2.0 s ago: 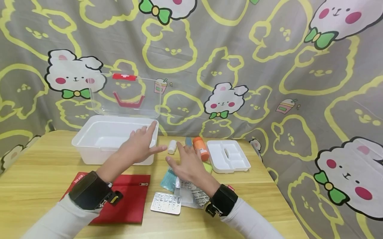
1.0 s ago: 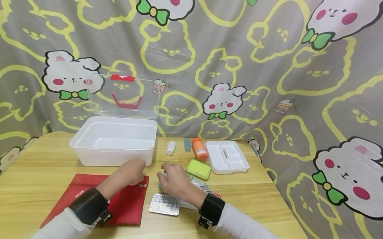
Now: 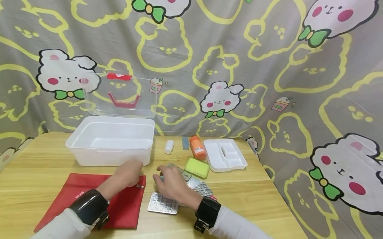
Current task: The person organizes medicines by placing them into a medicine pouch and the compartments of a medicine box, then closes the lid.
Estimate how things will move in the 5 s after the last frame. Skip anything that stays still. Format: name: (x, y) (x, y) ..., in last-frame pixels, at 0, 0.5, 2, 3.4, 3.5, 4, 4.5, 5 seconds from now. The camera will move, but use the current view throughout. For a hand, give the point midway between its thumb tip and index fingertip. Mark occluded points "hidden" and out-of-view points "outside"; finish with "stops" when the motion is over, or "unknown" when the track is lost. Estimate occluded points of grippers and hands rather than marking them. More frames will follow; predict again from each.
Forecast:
red zippered pouch: (110, 202) (111, 199) (142, 189) (148, 189) (148, 189) (147, 189) (150, 186) (153, 184)
left hand: (137, 177) (137, 171) (165, 167) (170, 170) (170, 170) (171, 170) (161, 173) (135, 174)
right hand: (155, 174) (152, 176) (167, 164) (172, 163) (172, 163) (172, 163) (177, 164) (186, 163)

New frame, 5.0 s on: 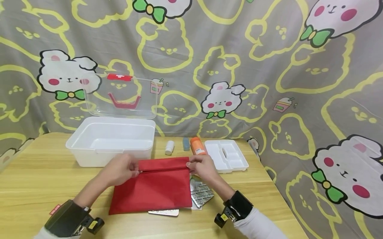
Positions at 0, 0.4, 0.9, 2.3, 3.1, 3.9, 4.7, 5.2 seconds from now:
red zippered pouch: (153, 186) (159, 183) (159, 183) (165, 184) (163, 187) (147, 175) (124, 170) (124, 175)
left hand: (135, 175) (117, 173) (117, 173) (166, 161) (160, 162) (150, 156) (129, 156) (128, 159)
right hand: (187, 165) (194, 163) (194, 164) (193, 164) (195, 163) (185, 159) (184, 164) (183, 165)

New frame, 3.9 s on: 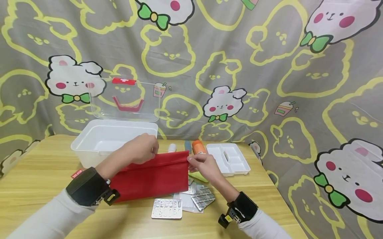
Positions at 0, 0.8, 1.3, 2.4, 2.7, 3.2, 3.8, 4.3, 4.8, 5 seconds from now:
red zippered pouch: (150, 177) (127, 171) (127, 176) (147, 181) stops
left hand: (153, 158) (132, 157) (131, 160) (150, 165) (152, 163) (150, 161) (147, 160) (151, 167) (145, 164) (144, 165)
right hand: (187, 162) (185, 166) (185, 168) (175, 173) (167, 177) stops

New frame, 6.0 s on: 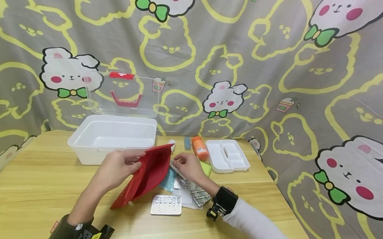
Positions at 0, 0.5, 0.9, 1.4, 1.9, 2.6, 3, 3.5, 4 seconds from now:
blister pack of orange capsules: (177, 169) (176, 168) (176, 169) (178, 165) (181, 165) (186, 159) (178, 160) (172, 164) (170, 163)
right hand: (173, 163) (179, 174) (183, 177) (184, 168) (186, 163) (192, 154) (187, 154) (179, 159) (178, 161)

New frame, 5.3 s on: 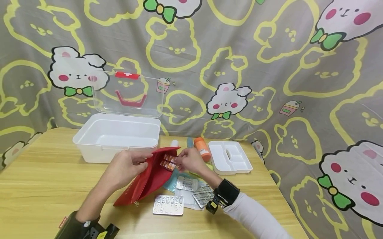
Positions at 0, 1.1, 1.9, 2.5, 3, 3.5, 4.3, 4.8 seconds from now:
blister pack of orange capsules: (170, 163) (167, 161) (157, 173) stops
right hand: (175, 162) (175, 159) (175, 167) (171, 184) (166, 195) (165, 202) (168, 198) (169, 199)

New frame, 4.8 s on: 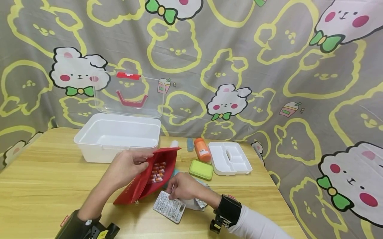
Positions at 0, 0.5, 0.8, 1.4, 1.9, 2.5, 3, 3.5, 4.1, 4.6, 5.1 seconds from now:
large silver blister pack: (169, 206) (171, 203) (172, 198) (172, 184) (167, 173) (163, 174) (159, 175) (157, 177) hidden hidden hidden
right hand: (169, 199) (171, 195) (174, 190) (176, 175) (174, 167) (170, 169) (166, 170) (163, 173) (162, 174) (164, 172) (176, 170)

